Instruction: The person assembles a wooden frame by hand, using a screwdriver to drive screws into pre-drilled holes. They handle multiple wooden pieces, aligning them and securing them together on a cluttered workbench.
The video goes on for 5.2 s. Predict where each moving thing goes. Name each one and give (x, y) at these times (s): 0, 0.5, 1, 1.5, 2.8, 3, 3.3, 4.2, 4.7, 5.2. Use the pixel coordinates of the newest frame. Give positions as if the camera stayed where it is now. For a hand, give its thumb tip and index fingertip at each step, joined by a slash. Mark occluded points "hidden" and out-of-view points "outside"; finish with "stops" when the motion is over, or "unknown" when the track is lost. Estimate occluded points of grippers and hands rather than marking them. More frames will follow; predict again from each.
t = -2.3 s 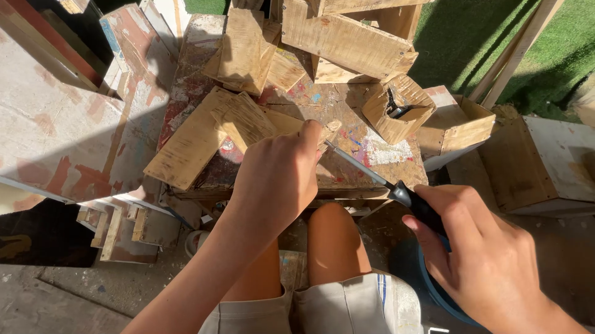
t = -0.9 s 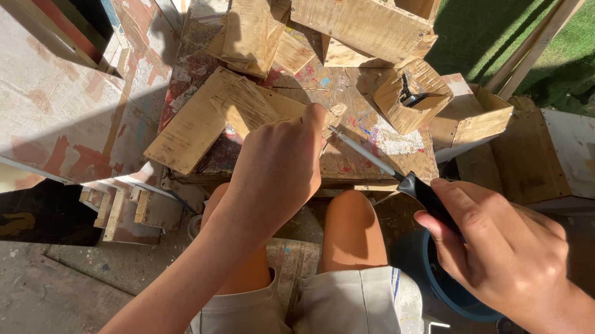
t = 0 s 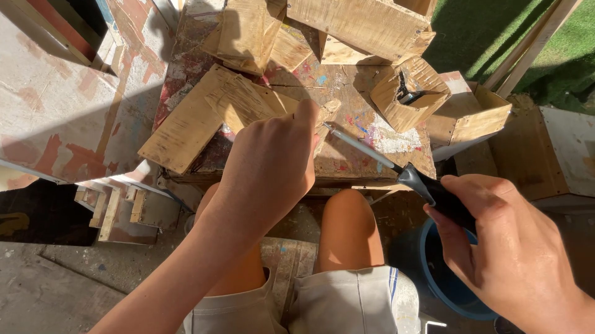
black-handled screwdriver: (407, 174) (405, 182) (405, 179) (411, 185) (408, 172) (403, 182) (402, 187) (398, 185) (395, 188) (404, 177)
L-shaped plywood assembly with upright end panel: (260, 111) (263, 113) (268, 109) (266, 110) (259, 118) (262, 120) (261, 122) (263, 128) (264, 124) (265, 120)
left hand: (294, 149)/(304, 136) (298, 147)/(309, 134) (300, 144)/(310, 133) (304, 146)/(318, 138) (309, 149)/(309, 145) (306, 148)/(309, 144) (300, 153)/(313, 146) (295, 173)/(314, 151) (309, 150)/(314, 148) (316, 150)/(311, 154)
right hand: (432, 213)/(456, 175) (448, 195)/(425, 209) (437, 204)/(416, 199) (427, 219)/(450, 188) (413, 198)/(428, 174) (409, 196)/(416, 180) (406, 200)/(411, 187) (393, 200)/(396, 196) (413, 224)/(392, 188) (418, 202)/(435, 171)

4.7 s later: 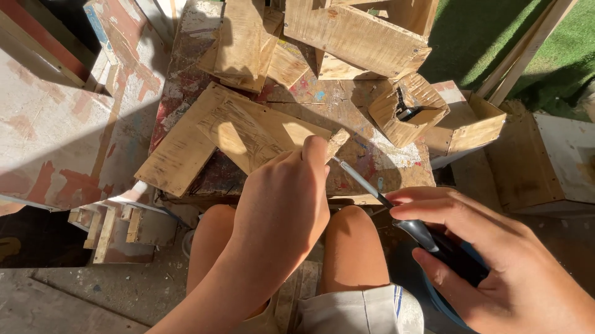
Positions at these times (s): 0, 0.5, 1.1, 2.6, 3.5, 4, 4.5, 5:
black-handled screwdriver: (402, 216) (409, 201) (407, 210) (403, 202) (390, 211) (399, 199) (394, 196) (390, 197)
L-shaped plywood assembly with upright end panel: (264, 148) (265, 145) (260, 144) (271, 138) (259, 142) (258, 138) (257, 138) (259, 131)
left hand: (311, 174)/(316, 172) (317, 173)/(312, 178) (316, 177)/(302, 186) (308, 175)/(293, 184) (309, 177)/(298, 176) (309, 174)/(295, 178) (307, 174)/(297, 172) (300, 168)/(288, 170)
right hand: (421, 253)/(399, 217) (424, 227)/(441, 196) (444, 260)/(464, 264) (416, 236)/(428, 209) (400, 246)/(419, 212) (407, 212)/(425, 199) (403, 222)/(406, 198) (405, 213)/(404, 195)

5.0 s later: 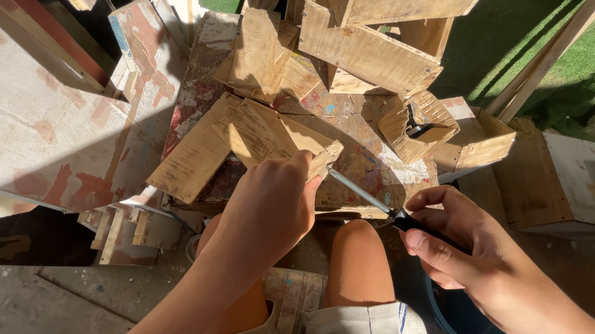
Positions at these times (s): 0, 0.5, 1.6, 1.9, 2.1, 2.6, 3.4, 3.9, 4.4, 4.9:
right hand: (412, 235)/(412, 216) (452, 265)/(445, 228) (401, 253)/(419, 221) (435, 220)/(407, 238) (419, 241)/(428, 214) (419, 238)/(409, 227) (413, 240)/(418, 220) (422, 247)/(425, 226) (434, 249)/(429, 219) (428, 224)/(415, 220)

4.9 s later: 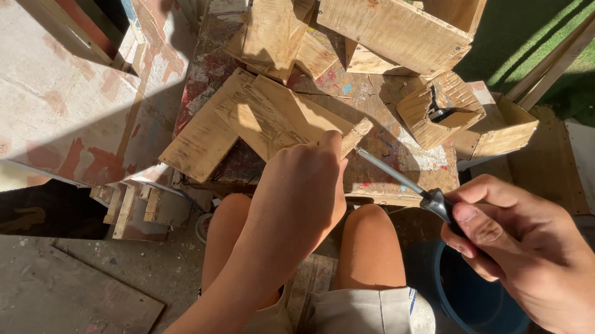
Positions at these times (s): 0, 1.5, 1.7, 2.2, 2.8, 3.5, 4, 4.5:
black-handled screwdriver: (430, 199) (432, 252) (458, 278) (442, 290) (391, 313) (418, 323) outside outside
L-shaped plywood assembly with upright end panel: (284, 133) (300, 168) (310, 173) (338, 194) (325, 212) (317, 236) (313, 225) (312, 225)
left hand: (336, 168)/(330, 166) (333, 213)/(347, 199) (352, 232)/(362, 224) (405, 288)/(402, 254) outside/(374, 312) (321, 324)/(322, 293) (302, 280)/(327, 250) (315, 274)/(330, 250)
right hand: (458, 215)/(443, 210) (446, 247)/(421, 269) (440, 287)/(448, 294) (424, 308)/(419, 268) (375, 324)/(382, 303) outside/(422, 315) outside/(383, 318) outside/(396, 320)

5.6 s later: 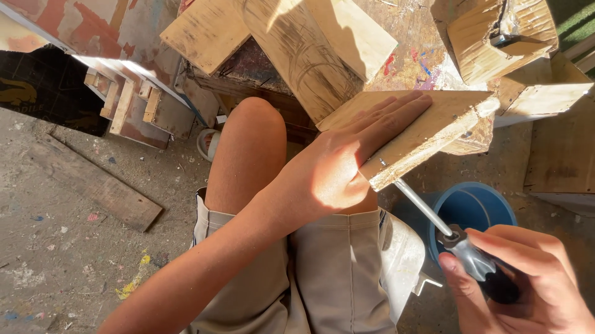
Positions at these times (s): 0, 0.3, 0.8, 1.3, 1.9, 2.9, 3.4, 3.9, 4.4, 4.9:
black-handled screwdriver: (453, 238) (446, 238) (450, 247) (448, 245) (484, 234) (498, 221) (495, 210) (492, 216) (495, 219) (497, 219)
L-shaped plywood assembly with upright end panel: (341, 106) (345, 108) (352, 108) (355, 108) (365, 107) (374, 105) (368, 103) (372, 102) (366, 97) (371, 101)
left hand: (401, 159)/(425, 102) (392, 167)/(422, 103) (413, 174)/(433, 116) (414, 176)/(437, 124) (415, 188)/(437, 133) (404, 184)/(444, 114) (381, 167)/(438, 100) (374, 172)/(435, 101) (402, 193)/(431, 120) (420, 198)/(443, 121)
right hand: (444, 251)/(469, 232) (449, 255)/(453, 232) (445, 248)/(466, 243) (441, 253)/(466, 246) (472, 247)/(500, 219) (492, 237)/(533, 215) (515, 235)/(532, 219) (487, 238)/(520, 218) (483, 229)/(502, 210) (490, 226)/(494, 202)

